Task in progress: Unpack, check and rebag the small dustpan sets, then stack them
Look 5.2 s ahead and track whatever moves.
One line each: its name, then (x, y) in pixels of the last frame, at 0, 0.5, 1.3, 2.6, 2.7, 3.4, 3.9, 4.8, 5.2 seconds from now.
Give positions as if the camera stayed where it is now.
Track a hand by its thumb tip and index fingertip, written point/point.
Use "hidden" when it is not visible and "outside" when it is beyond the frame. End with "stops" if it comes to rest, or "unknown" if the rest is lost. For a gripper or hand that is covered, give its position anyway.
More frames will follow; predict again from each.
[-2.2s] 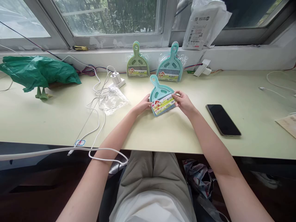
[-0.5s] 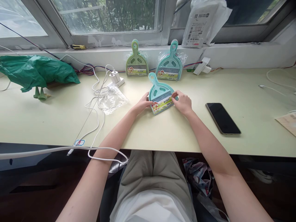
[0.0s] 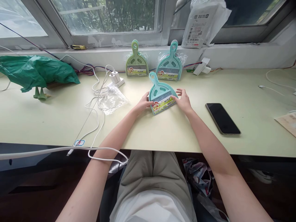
teal dustpan and brush set: (162, 96) (162, 96) (158, 89) (159, 90) stops
left hand: (155, 104)/(155, 94) (155, 103)/(155, 95) (152, 97)/(151, 89) (154, 97)/(152, 90) stops
right hand: (171, 96)/(175, 91) (170, 98)/(173, 93) (164, 96)/(163, 96) stops

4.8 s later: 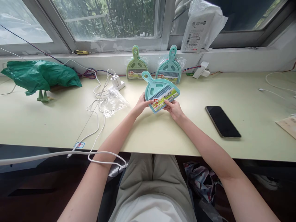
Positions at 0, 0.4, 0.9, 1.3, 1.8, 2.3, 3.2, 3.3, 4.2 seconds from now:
teal dustpan and brush set: (160, 93) (161, 93) (161, 93) (161, 94) (164, 93) (163, 95) (156, 104) (156, 104) (161, 97)
clear plastic bag: (114, 102) (114, 102) (114, 102) (111, 103) (128, 102) (128, 101) (126, 97) (126, 96) (139, 86)
left hand: (155, 101)/(153, 93) (155, 101)/(153, 93) (149, 92)/(152, 93) (128, 97)/(122, 89) (142, 98)/(142, 87) (144, 103)/(143, 103) (135, 103)/(138, 93) (136, 103)/(138, 91) (145, 98)/(152, 89)

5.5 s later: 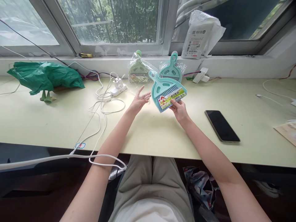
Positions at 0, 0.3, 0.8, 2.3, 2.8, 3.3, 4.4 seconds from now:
teal dustpan and brush set: (167, 93) (165, 94) (166, 95) (159, 99) (162, 96) (162, 95) (165, 93)
clear plastic bag: (142, 70) (141, 72) (139, 72) (146, 80) (150, 85) (153, 85) (161, 88)
left hand: (149, 100)/(143, 86) (149, 99)/(145, 88) (143, 101)/(144, 88) (149, 98)/(150, 95) (154, 101)/(157, 100) (157, 102)/(163, 102) (162, 104)/(156, 95)
right hand: (171, 99)/(171, 98) (170, 100)/(170, 99) (170, 100)/(170, 99) (165, 104)/(165, 102) (166, 102)/(167, 101) (167, 101)/(167, 100) (168, 101)/(169, 100)

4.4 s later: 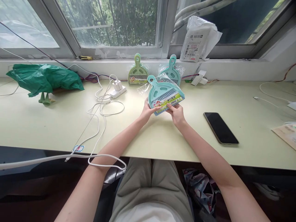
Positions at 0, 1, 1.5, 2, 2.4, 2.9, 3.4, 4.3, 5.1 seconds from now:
teal dustpan and brush set: (164, 96) (164, 95) (166, 94) (165, 94) (165, 94) (164, 94) (163, 94) (156, 100) (159, 101)
clear plastic bag: (160, 90) (163, 95) (164, 94) (164, 95) (164, 95) (163, 95) (162, 96) (156, 101) (159, 103)
left hand: (161, 107)/(155, 97) (159, 104)/(159, 100) (159, 105)/(159, 102) (159, 107)/(158, 99) (159, 107)/(157, 98) (157, 107)/(156, 97) (157, 107)/(156, 97) (148, 106)/(151, 104) (151, 108)/(154, 104)
right hand: (167, 103)/(168, 102) (167, 103)/(168, 101) (168, 102)/(170, 101) (168, 103)/(169, 101) (168, 103)/(169, 101) (168, 101)/(167, 102) (170, 101)/(167, 102) (173, 101)/(169, 103) (171, 103)/(173, 98)

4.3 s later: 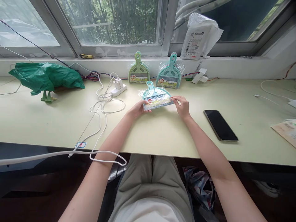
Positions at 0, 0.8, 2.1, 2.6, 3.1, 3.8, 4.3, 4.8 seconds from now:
teal dustpan and brush set: (157, 97) (160, 99) (162, 93) (161, 92) (150, 93) (137, 74) (137, 73) (137, 70)
clear plastic bag: (156, 99) (160, 101) (162, 94) (161, 94) (150, 94) (137, 76) (137, 74) (137, 72)
left hand: (148, 104)/(151, 102) (152, 106)/(154, 102) (153, 100)/(154, 98) (151, 101)/(152, 100) (139, 99)/(140, 97) (131, 98)/(133, 95) stops
right hand: (173, 99)/(170, 101) (172, 101)/(173, 96) (169, 100)/(172, 95) (169, 101)/(170, 99) (159, 99)/(159, 99) (146, 82)/(147, 80) (146, 81)/(149, 76) (156, 77)/(159, 73)

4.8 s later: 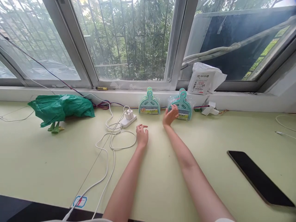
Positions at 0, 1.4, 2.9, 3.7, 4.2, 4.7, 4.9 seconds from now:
teal dustpan and brush set: (180, 107) (172, 127) (177, 126) (181, 133) (186, 131) (180, 136) (184, 133)
clear plastic bag: (181, 108) (172, 128) (180, 118) (177, 118) (130, 118) (148, 128) (150, 128)
left hand: (145, 130)/(148, 127) (160, 131)/(160, 131) (172, 134)/(170, 129) (162, 127)/(166, 130) (144, 123)/(149, 123) (156, 130)/(156, 127) (157, 138)/(155, 131)
right hand: (168, 109)/(171, 105) (184, 131)/(186, 131) (190, 140)/(188, 136) (191, 142)/(192, 134) (195, 140)/(198, 135) (189, 142)/(191, 136) (193, 141)/(196, 136)

